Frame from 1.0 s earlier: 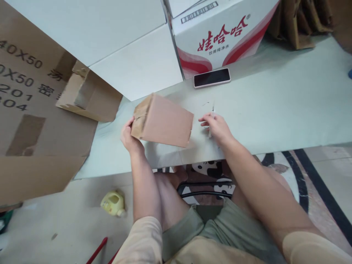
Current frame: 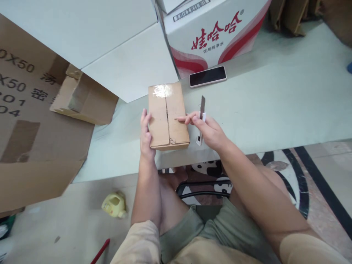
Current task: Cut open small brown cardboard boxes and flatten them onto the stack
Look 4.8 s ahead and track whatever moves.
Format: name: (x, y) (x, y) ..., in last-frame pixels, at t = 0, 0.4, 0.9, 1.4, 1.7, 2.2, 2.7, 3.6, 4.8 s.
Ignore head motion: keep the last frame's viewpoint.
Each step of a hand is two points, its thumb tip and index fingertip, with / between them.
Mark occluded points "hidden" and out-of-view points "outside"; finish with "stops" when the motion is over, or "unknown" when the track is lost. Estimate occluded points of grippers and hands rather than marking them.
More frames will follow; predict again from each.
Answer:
small brown cardboard box: (168, 116) (172, 122) (187, 124) stops
white utility knife: (201, 122) (224, 102) (225, 114) (245, 115) (241, 113) (235, 112) (229, 120) (261, 125) (249, 117)
left hand: (149, 133)/(154, 115) (166, 149)/(171, 136) (186, 158)/(190, 151) (191, 162)/(194, 154) (191, 162)/(196, 156) (191, 165)/(196, 158) (192, 165)/(196, 158) (189, 162)/(191, 156) (190, 163)/(193, 157)
right hand: (191, 114)/(187, 126) (225, 90)/(211, 104) (227, 100)/(215, 88) (236, 91)/(221, 99) (229, 90)/(215, 92) (212, 100)/(208, 91) (209, 107)/(205, 99) (241, 104)/(224, 111) (214, 113)/(219, 113)

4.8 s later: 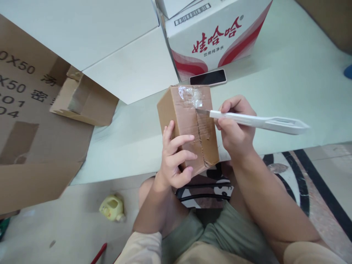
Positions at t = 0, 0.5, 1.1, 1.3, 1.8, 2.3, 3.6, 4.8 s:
small brown cardboard box: (189, 128) (189, 127) (190, 128) (189, 129) (192, 128) (191, 129) (194, 131) (198, 131)
white utility knife: (250, 120) (251, 119) (254, 101) (247, 103) (278, 94) (266, 95) (278, 83) (284, 79)
left hand: (191, 166)/(194, 160) (190, 167)/(195, 160) (193, 169)/(197, 162) (194, 168)/(198, 162) (195, 169)/(200, 163) (194, 169)/(201, 165) (197, 173)/(203, 168) (199, 174)/(207, 172)
right hand: (215, 115)/(220, 116) (213, 112)/(219, 115) (210, 110)/(212, 108) (212, 109)/(211, 106) (235, 99)/(232, 100) (218, 106)/(217, 105) (226, 105)/(226, 93) (240, 99)/(228, 91)

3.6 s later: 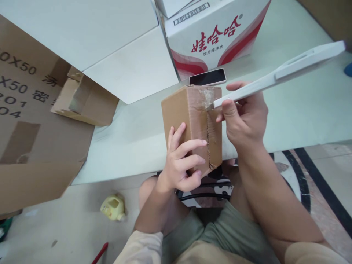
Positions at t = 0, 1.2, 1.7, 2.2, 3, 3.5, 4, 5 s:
white utility knife: (272, 79) (279, 76) (282, 70) (282, 70) (282, 70) (272, 81) (273, 78) (271, 76)
right hand: (222, 102)/(222, 91) (236, 96)/(225, 89) (230, 104)/(225, 93) unknown

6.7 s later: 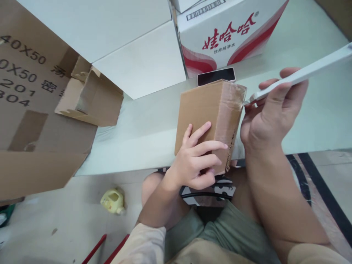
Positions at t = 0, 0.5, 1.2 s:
white utility knife: (297, 76) (293, 72) (284, 84)
left hand: (208, 168)/(216, 168) (210, 170)/(216, 171) (216, 164)/(220, 167)
right hand: (291, 81)/(278, 78) (277, 85)/(267, 78) (258, 93)/(248, 91)

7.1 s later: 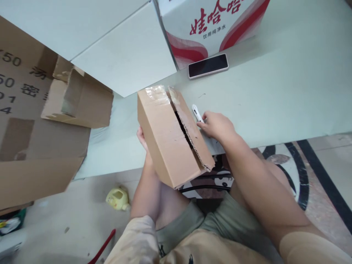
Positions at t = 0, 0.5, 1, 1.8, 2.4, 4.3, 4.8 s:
small brown cardboard box: hidden (152, 117) (171, 107) (149, 106) (170, 105) (163, 122) (177, 157)
right hand: (199, 123)/(203, 122) (182, 137)/(179, 110) (194, 112)/(194, 109) (185, 134)/(187, 137) (188, 129)/(184, 112) (236, 81)/(223, 99) (192, 135)/(191, 125)

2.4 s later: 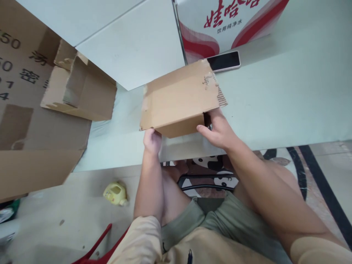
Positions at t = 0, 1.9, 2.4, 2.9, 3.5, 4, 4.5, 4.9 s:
small brown cardboard box: (180, 100) (177, 116) (190, 154) (192, 128) (180, 103) outside outside outside
right hand: (197, 126)/(193, 108) (254, 78)/(236, 96) (203, 132)/(201, 121) (224, 101)/(214, 113) (218, 121)/(220, 115) outside (290, 19)/(297, 12) (174, 101)/(169, 94)

